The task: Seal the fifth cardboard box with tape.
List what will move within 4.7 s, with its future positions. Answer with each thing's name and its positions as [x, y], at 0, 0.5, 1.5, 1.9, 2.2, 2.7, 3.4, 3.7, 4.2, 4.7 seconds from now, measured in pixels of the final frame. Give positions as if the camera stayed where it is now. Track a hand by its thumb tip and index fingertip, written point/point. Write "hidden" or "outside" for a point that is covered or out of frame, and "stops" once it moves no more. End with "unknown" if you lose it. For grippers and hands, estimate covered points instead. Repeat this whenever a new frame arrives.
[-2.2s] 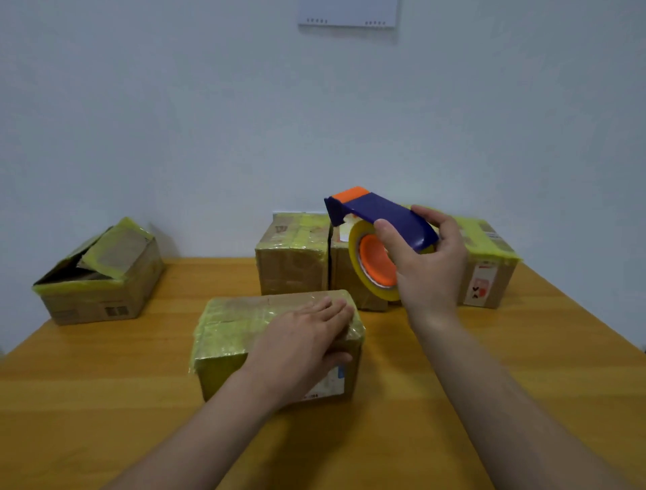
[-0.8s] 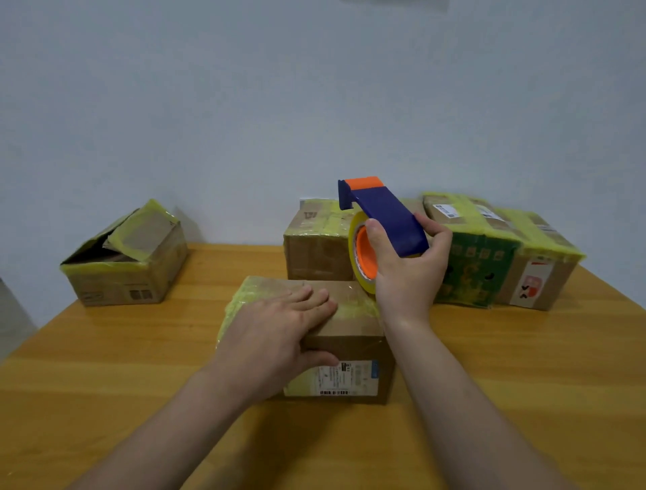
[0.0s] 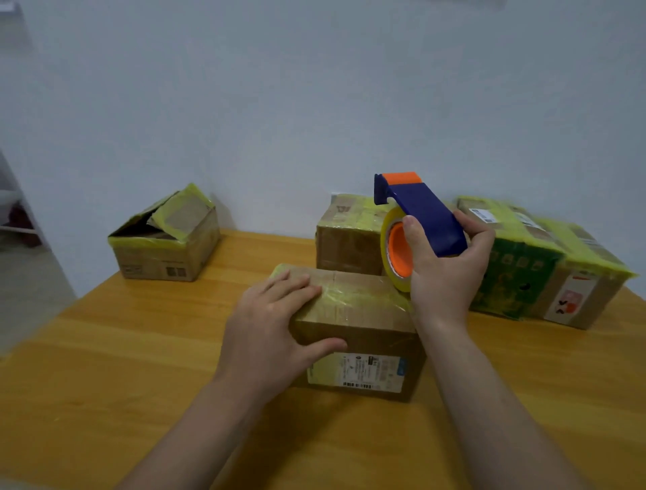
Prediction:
blue and orange tape dispenser: [418, 228] [418, 229] [480, 244] [499, 270] [507, 282] [492, 303] [502, 329] [498, 328] [481, 336] [515, 375]
narrow taped cardboard box with white label: [348, 331] [345, 334] [343, 336] [342, 335] [341, 338] [381, 372] [387, 380] [373, 382] stops
left hand: [350, 344]/[315, 286] [343, 349]/[289, 271] [444, 363]/[360, 294] [444, 357]/[360, 288] [444, 365]/[394, 294] [347, 386]/[400, 330] [388, 370]/[385, 320] [389, 288]/[394, 308] [371, 304]/[367, 314] [348, 325]/[342, 334]
right hand: [412, 216]/[464, 209] [412, 217]/[464, 210] [524, 226]/[546, 215] [555, 253]/[547, 233] [559, 269]/[543, 244] [553, 292]/[516, 250] [563, 328]/[528, 270] [564, 326]/[529, 263] [534, 344]/[516, 264] [550, 386]/[519, 299]

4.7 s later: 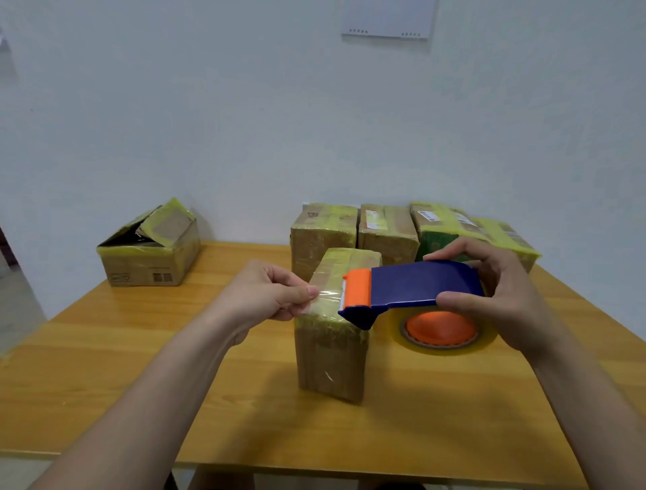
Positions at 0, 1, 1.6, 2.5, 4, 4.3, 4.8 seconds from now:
blue and orange tape dispenser: [424, 302] [406, 302] [431, 294] [458, 313] [458, 321] [448, 315] [444, 266]
narrow taped cardboard box with white label: [336, 323] [336, 323] [352, 315] stops
left hand: [318, 294]/[314, 300] [308, 305]/[286, 296] [355, 283]/[376, 273] [363, 291]/[358, 288] [357, 292]/[354, 288] [383, 292]/[356, 292] [402, 293]/[363, 266]
right hand: [438, 300]/[427, 256] [400, 304]/[397, 263] [427, 293]/[420, 257] [469, 313]/[454, 275] [446, 342]/[439, 293] [441, 332]/[438, 288] [430, 251]/[457, 230]

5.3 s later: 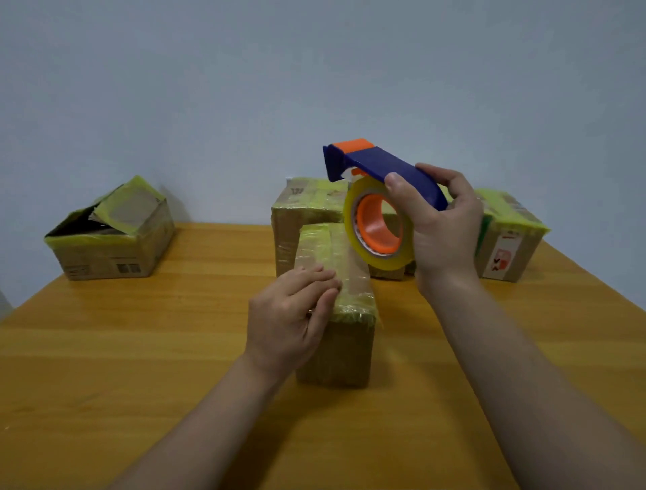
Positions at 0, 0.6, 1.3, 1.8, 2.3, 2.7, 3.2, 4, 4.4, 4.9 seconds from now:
blue and orange tape dispenser: [382, 202] [355, 197] [352, 198] [349, 201] [348, 200] [353, 203] [398, 214] [419, 258] [433, 255] [448, 298]
narrow taped cardboard box with white label: [337, 306] [335, 306] [340, 307] [325, 303] [324, 303] [324, 302] [333, 332] [351, 322] stops
left hand: [329, 284]/[336, 280] [367, 297]/[334, 298] [373, 308]/[334, 302] [343, 296]/[300, 279] [296, 287]/[280, 268] [347, 308]/[319, 277] [272, 281]/[302, 258] [319, 187]/[325, 226] [334, 242]/[346, 243] [332, 280]/[332, 292]
right hand: [392, 175]/[421, 165] [356, 178]/[389, 172] [363, 180]/[384, 180] [348, 189]/[381, 186] [348, 188]/[384, 183] [350, 196]/[387, 188] [428, 187]/[436, 179] [458, 246]/[443, 205] [483, 249]/[461, 195] [487, 298]/[459, 238]

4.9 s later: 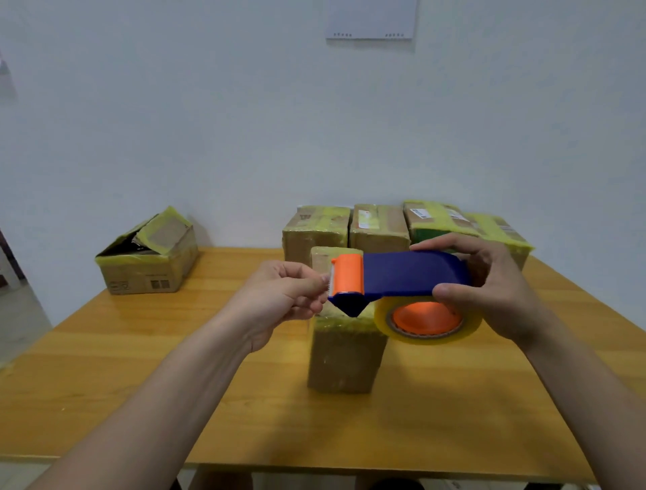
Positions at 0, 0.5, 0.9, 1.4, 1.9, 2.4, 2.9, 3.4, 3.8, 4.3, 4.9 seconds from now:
blue and orange tape dispenser: [412, 291] [474, 307] [491, 307] [478, 315] [460, 313] [457, 312] [460, 305] [431, 319] [428, 282] [382, 232] [339, 225]
left hand: [327, 283]/[326, 292] [321, 298]/[316, 307] [331, 306]/[327, 312] [326, 309]/[324, 314] [309, 317]/[285, 304] [372, 279]/[381, 278] [375, 287]/[381, 284] [392, 293]/[369, 266] [399, 299]/[372, 266] [353, 295]/[344, 280] [339, 330]/[345, 297]
right hand: [437, 288]/[421, 245] [494, 302]/[469, 261] [504, 314]/[481, 267] [490, 326]/[468, 277] [467, 321]/[447, 277] [464, 320]/[445, 279] [466, 323]/[444, 277] [421, 343]/[417, 297] [408, 283]/[429, 255] [380, 213]/[410, 199] [344, 209]/[365, 206]

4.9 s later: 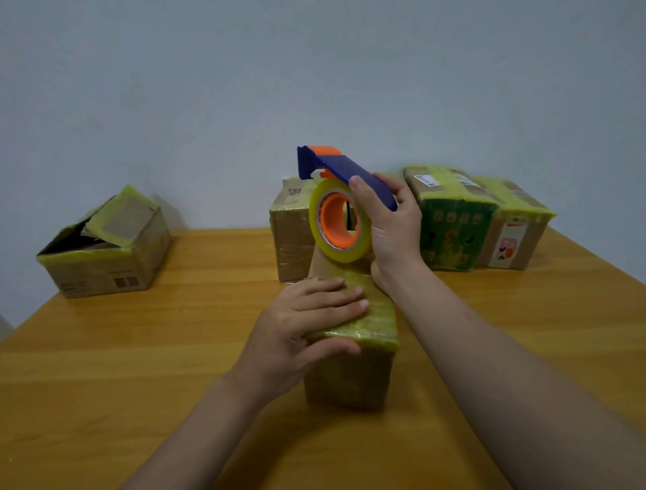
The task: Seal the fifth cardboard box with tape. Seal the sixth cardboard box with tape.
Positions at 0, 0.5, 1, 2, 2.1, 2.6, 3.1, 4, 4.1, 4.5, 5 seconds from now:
blue and orange tape dispenser: [343, 202] [355, 203] [358, 200] [358, 202] [362, 201] [336, 193] [312, 254] [314, 287] [307, 292] [296, 300] [296, 298]
narrow taped cardboard box with white label: [350, 325] [363, 320] [359, 313] [356, 324] [356, 324] [304, 330] [205, 303] [244, 233] stops
cardboard box with loose yellow-edged flaps: [108, 249] [108, 249] [108, 249] [108, 249] [108, 249] [108, 249] [108, 249] [108, 249] [108, 249] [113, 237] [120, 289]
left hand: [356, 339]/[360, 295] [393, 346]/[399, 329] [410, 335]/[394, 336] [308, 276]/[337, 299] [322, 292]/[329, 282] [385, 395]/[317, 301] [248, 341]/[186, 289] [221, 242]/[192, 215] [165, 240]/[143, 233] [136, 234]/[121, 226] [99, 284]/[61, 293]
right hand: [351, 181]/[373, 177] [367, 188]/[384, 184] [372, 189]/[385, 187] [384, 190]/[387, 191] [392, 191]/[389, 194] [379, 186]/[350, 183] [342, 241]/[328, 243] [337, 273]/[333, 273] [328, 277]/[329, 273] [314, 284]/[316, 277] [312, 278]/[319, 277]

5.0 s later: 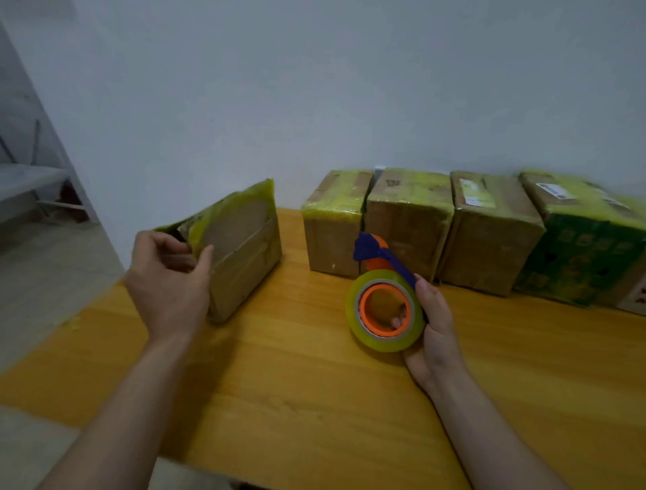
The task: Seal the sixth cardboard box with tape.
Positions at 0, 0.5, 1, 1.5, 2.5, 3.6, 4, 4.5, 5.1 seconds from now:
blue and orange tape dispenser: [385, 296] [449, 295] outside [593, 306] [549, 284] [538, 293] [542, 298] [608, 280] [554, 237]
cardboard box with loose yellow-edged flaps: [222, 253] [296, 338] [452, 363] [467, 382] [463, 373] stops
left hand: [209, 245]/[181, 247] [292, 340]/[289, 336] [444, 329]/[443, 340] [429, 329]/[424, 312] [419, 330]/[430, 313] [421, 276]/[432, 303] [410, 293]/[412, 315] [415, 256]/[420, 289] [443, 242]/[460, 249]
right hand: [412, 280]/[409, 279] [494, 283]/[471, 278] outside outside/[606, 239] [591, 266]/[545, 224] [582, 275]/[531, 235] [570, 286]/[521, 241] [635, 265]/[608, 228] [606, 209]/[556, 176]

